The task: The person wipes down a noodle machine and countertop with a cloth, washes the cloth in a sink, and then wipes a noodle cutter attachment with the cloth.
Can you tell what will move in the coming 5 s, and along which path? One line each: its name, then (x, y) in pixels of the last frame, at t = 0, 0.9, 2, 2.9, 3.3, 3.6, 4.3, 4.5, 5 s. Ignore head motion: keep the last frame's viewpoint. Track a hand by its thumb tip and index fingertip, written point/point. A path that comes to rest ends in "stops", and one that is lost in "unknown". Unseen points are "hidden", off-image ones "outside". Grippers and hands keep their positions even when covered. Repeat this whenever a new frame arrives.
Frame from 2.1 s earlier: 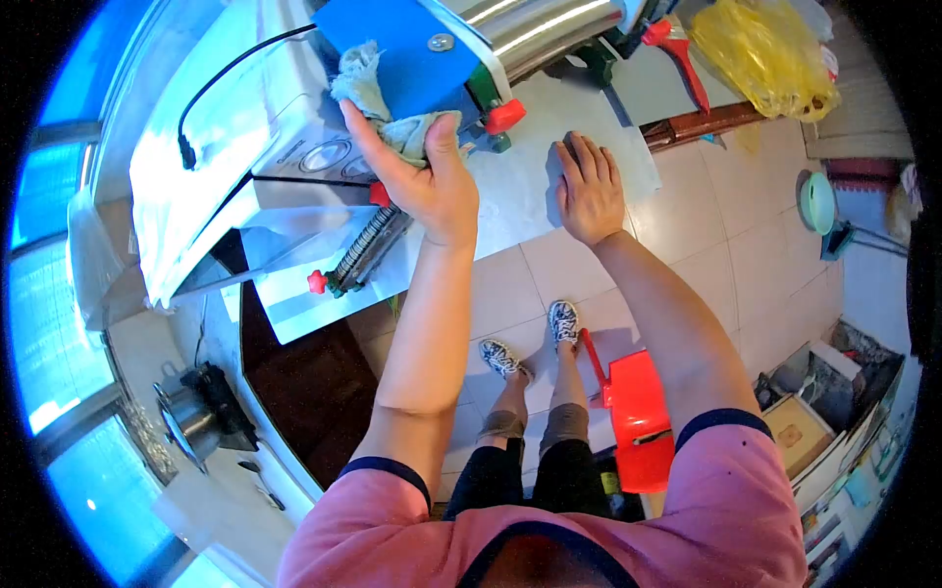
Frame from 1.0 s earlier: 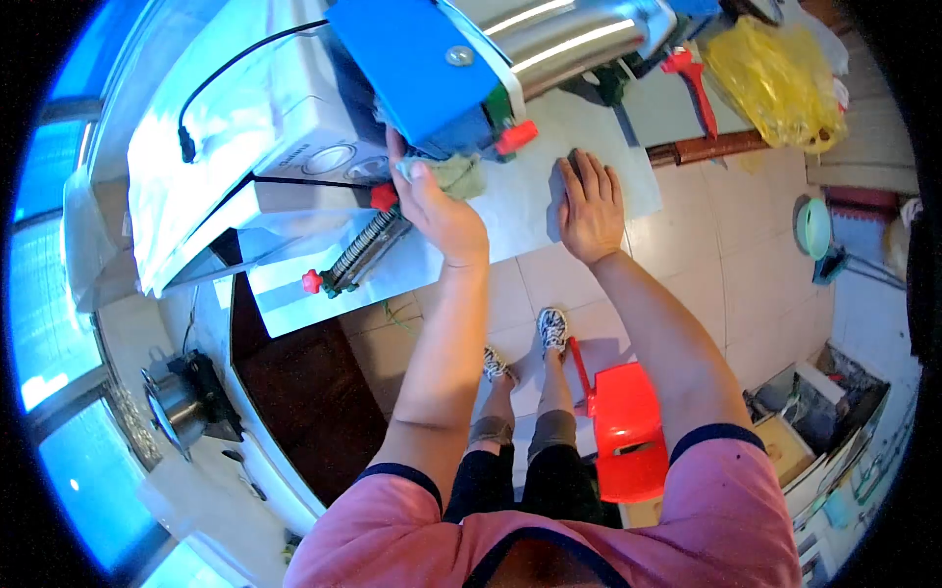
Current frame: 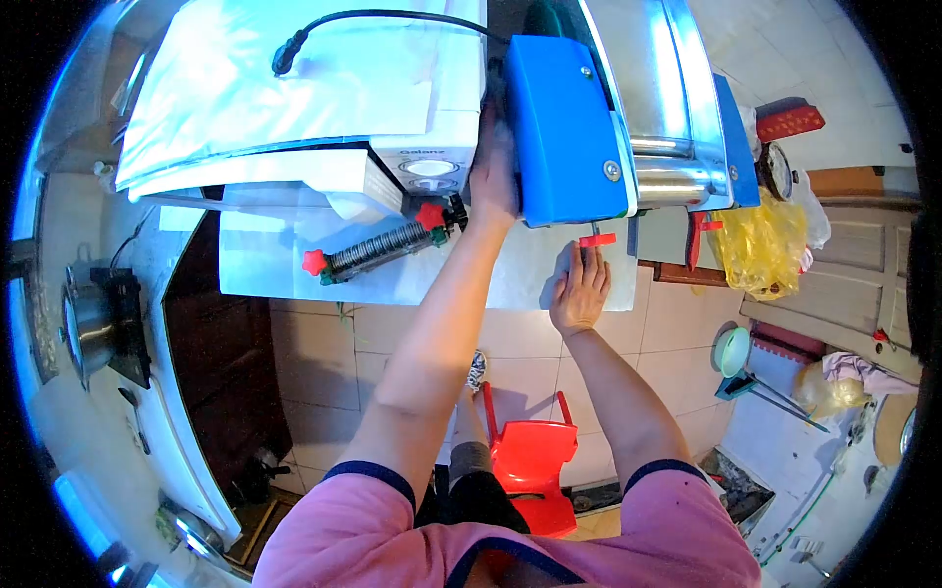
light blue-green cloth: (493, 100) (505, 213) (534, 241) (557, 282) (617, 244) (605, 239) (567, 197) (555, 185) (538, 213)
left hand: (506, 132)/(496, 106) (521, 223)/(489, 190) (524, 265)/(543, 237) (567, 278)/(550, 257) (537, 284)/(532, 257) (505, 285)/(514, 260) stops
right hand: (561, 277)/(578, 244) (560, 273)/(574, 240) (565, 280)/(581, 249) (572, 282)/(595, 256) (622, 252)/(635, 232) (592, 202)/(615, 190) (541, 163)/(540, 152) (548, 208)/(539, 186) (546, 208)/(537, 179)

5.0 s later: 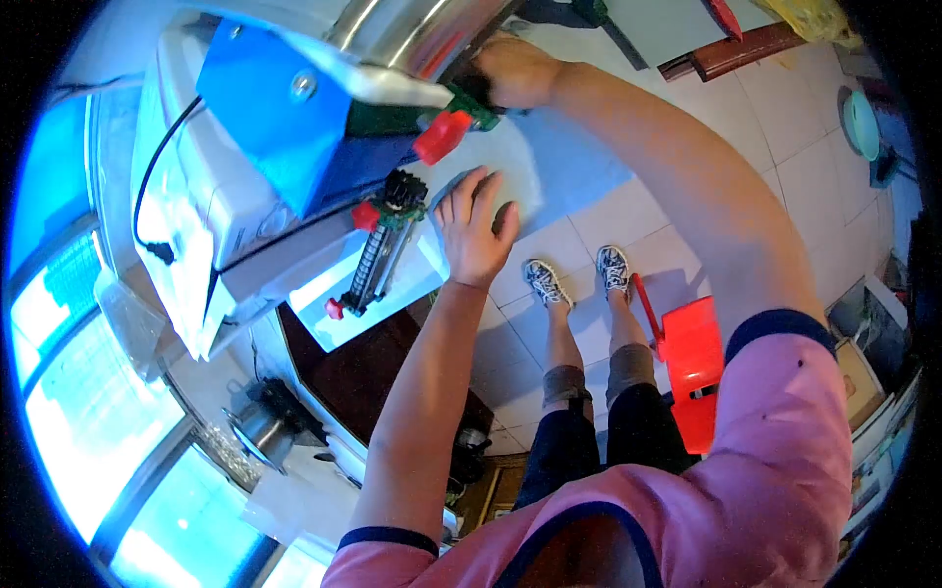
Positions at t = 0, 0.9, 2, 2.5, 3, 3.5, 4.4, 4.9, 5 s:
light blue-green cloth: (479, 111) (490, 198) (477, 208) (410, 214) (409, 222) (403, 269) (454, 259) (506, 283) (584, 205)
noodle cutter attachment with red knobs: (377, 251) (380, 244) (357, 284) (343, 286) (335, 293) stops
left hand: (509, 211)/(494, 179) (385, 269)/(356, 246) (364, 308)/(341, 281) (351, 307)/(328, 284) (407, 314)/(427, 311) (397, 311)/(405, 309) (417, 285)/(427, 301) (500, 245)/(517, 237) (511, 247)/(523, 257)
right hand: (496, 93)/(463, 73) (460, 196)/(455, 155) (478, 212)/(457, 184) (408, 242)/(395, 219) (427, 252)/(400, 234) (400, 288)/(382, 272) (462, 267)/(439, 262) (527, 267)/(509, 255) (589, 199)/(580, 174)

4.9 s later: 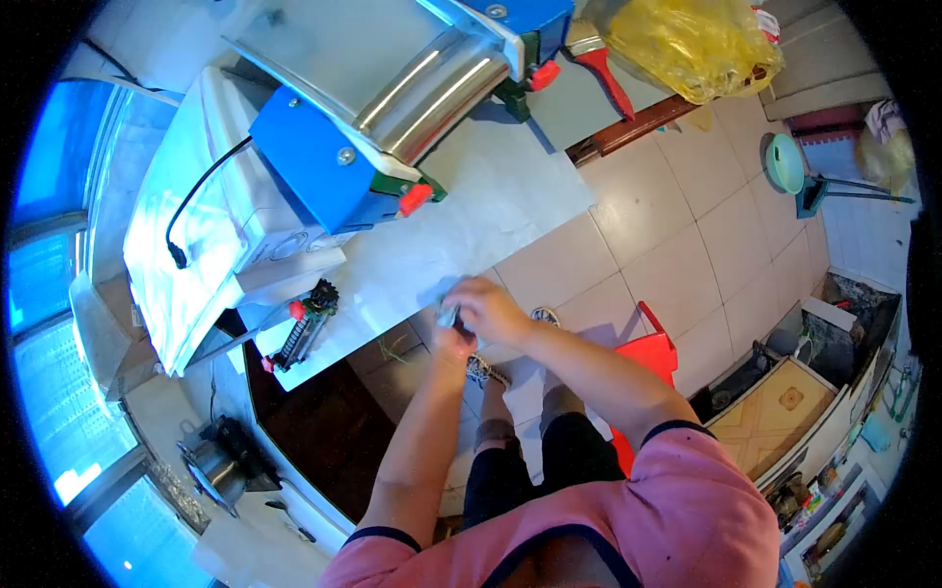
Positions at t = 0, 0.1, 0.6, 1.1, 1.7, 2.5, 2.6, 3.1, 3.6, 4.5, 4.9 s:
light blue-green cloth: (447, 315) (505, 254) (497, 123) (497, 109) (437, 189) (416, 293) (427, 322) (584, 364) (726, 432) (881, 373) (876, 394)
left hand: (443, 292)/(457, 285) (452, 294)/(461, 302) (408, 274)/(409, 301) (413, 270)/(409, 301) (413, 269)/(416, 298) (409, 307)/(423, 327) (401, 335)/(417, 341) (439, 349)/(446, 359) (715, 216)/(708, 243) unknown
right hand: (463, 303)/(450, 293) (508, 249)/(502, 232) (510, 153)/(490, 132) (497, 133)/(493, 115) (447, 212)/(440, 205) (427, 316)/(409, 299) (423, 346)/(402, 333) (592, 344)/(584, 344) (741, 418)/(736, 409) (880, 384)/(883, 374) (873, 406)/(876, 399)

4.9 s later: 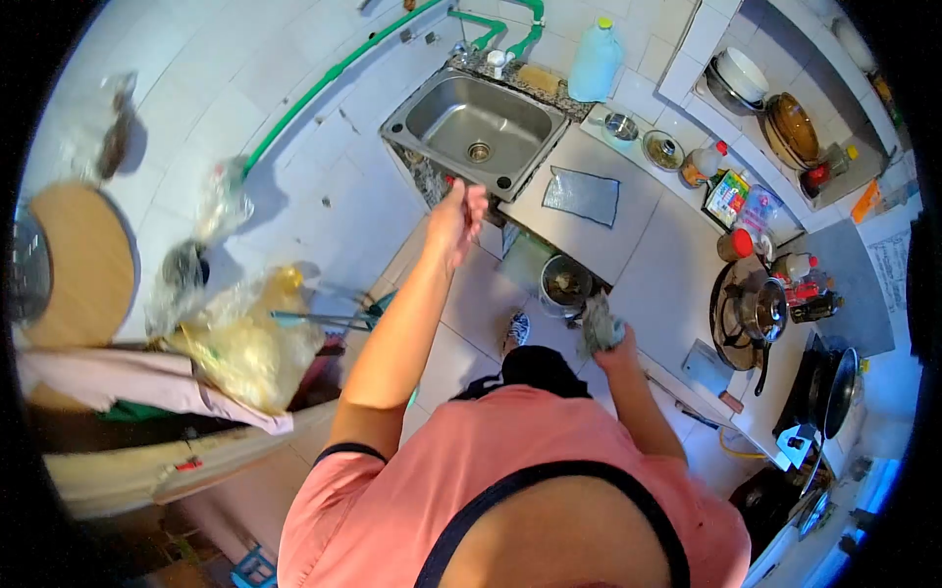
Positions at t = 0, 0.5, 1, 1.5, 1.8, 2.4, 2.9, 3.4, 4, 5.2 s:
light blue-green cloth: (599, 325) (499, 118) (495, 108) (492, 124) (484, 105) (490, 115) (495, 124) (500, 123) (498, 116) (495, 113)
left hand: (459, 185)/(482, 191) (498, 89)/(504, 110) (494, 92)/(500, 98) (496, 106)/(503, 114) (476, 94)/(486, 102) (497, 120)/(503, 128) (497, 112)/(498, 119) (489, 98)/(492, 112) (489, 95)/(490, 98) (503, 99)/(506, 112)
right hand: (618, 316)/(604, 305) (508, 97)/(508, 101) (496, 69)/(498, 57) (521, 108)/(531, 108) (503, 98)/(506, 107) (492, 102)/(498, 107) (505, 108)/(511, 117) (516, 108)/(519, 118) (502, 124)/(510, 119) (516, 108)/(514, 118)

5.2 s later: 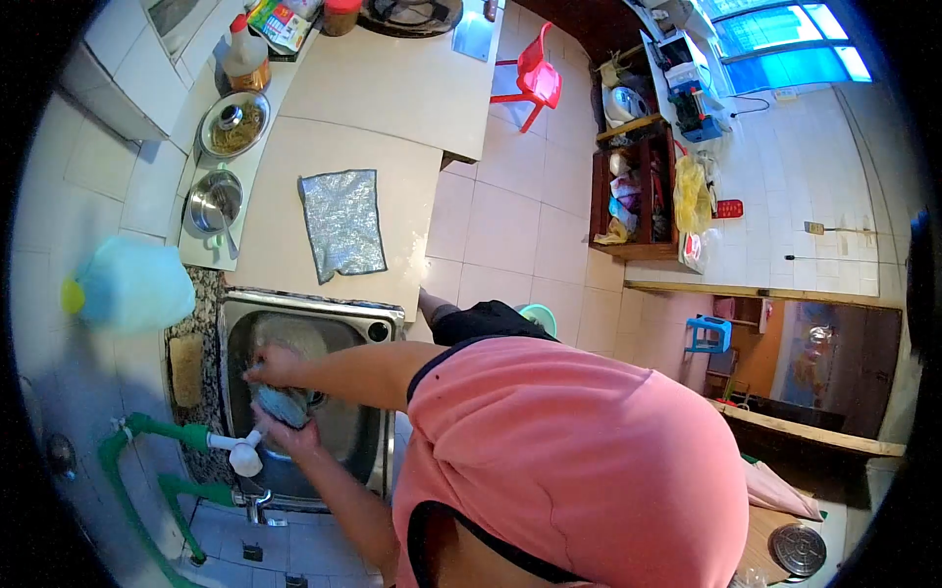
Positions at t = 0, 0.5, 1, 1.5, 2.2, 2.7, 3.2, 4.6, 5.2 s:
light blue-green cloth: (281, 404) (292, 403) (277, 406) (273, 413) (273, 400) (270, 397) (252, 404) (292, 410) (301, 437)
left hand: (258, 407)/(266, 391) (274, 408)/(284, 396) (256, 420)/(265, 403) (258, 421)/(262, 405) (267, 408)/(275, 390) (269, 406)/(277, 385) (255, 421)/(251, 413) (268, 415)/(272, 400) (272, 447)/(272, 432)
right hand: (255, 381)/(265, 375) (253, 375)/(255, 365) (248, 370)/(251, 363) (254, 401)/(257, 396) (285, 423)/(279, 414) (278, 433)/(260, 416) (260, 403)/(252, 391) (245, 435)/(220, 427) (276, 469)/(250, 444)

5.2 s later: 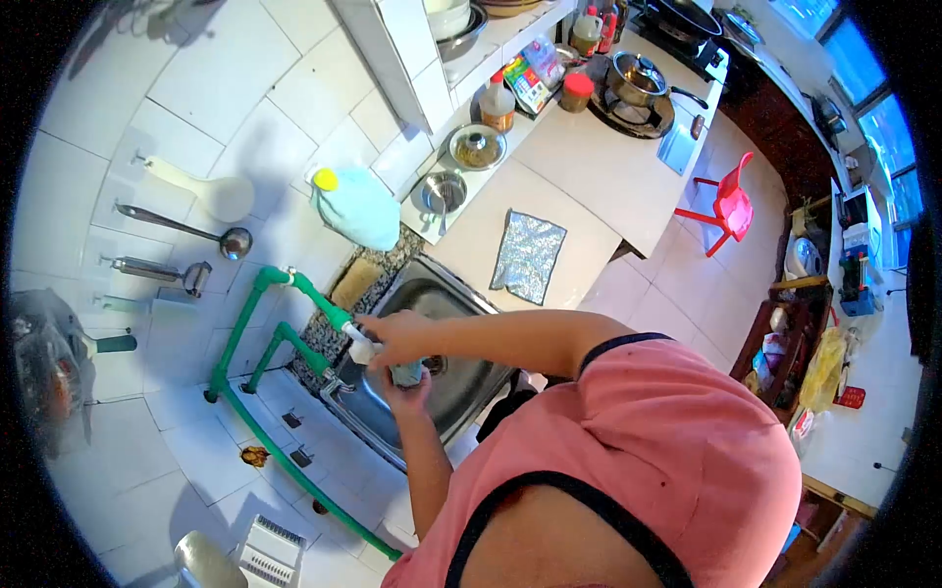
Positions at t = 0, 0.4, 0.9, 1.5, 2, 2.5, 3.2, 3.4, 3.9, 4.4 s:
light blue-green cloth: (406, 373) (405, 365) (379, 333) hidden hidden (592, 333) (844, 292) (845, 292) (862, 273) (874, 272)
left hand: (380, 365)/(389, 356) (383, 352)/(414, 341) (371, 327)/(375, 329) (450, 362)/(450, 356) (471, 350)/(469, 343) (587, 303)/(582, 310) (823, 289)/(814, 293) (842, 279)/(836, 292) (860, 263)/(855, 262) (877, 262)/(873, 262)
right hand: (379, 367)/(374, 343) (401, 371)/(400, 359) (370, 301)/(368, 312) (362, 367)/(372, 363) (442, 344)/(448, 341) (728, 320)/(724, 320) (844, 298)/(844, 300) (851, 287)/(847, 286) (870, 278)/(867, 278) (873, 278)/(874, 281)

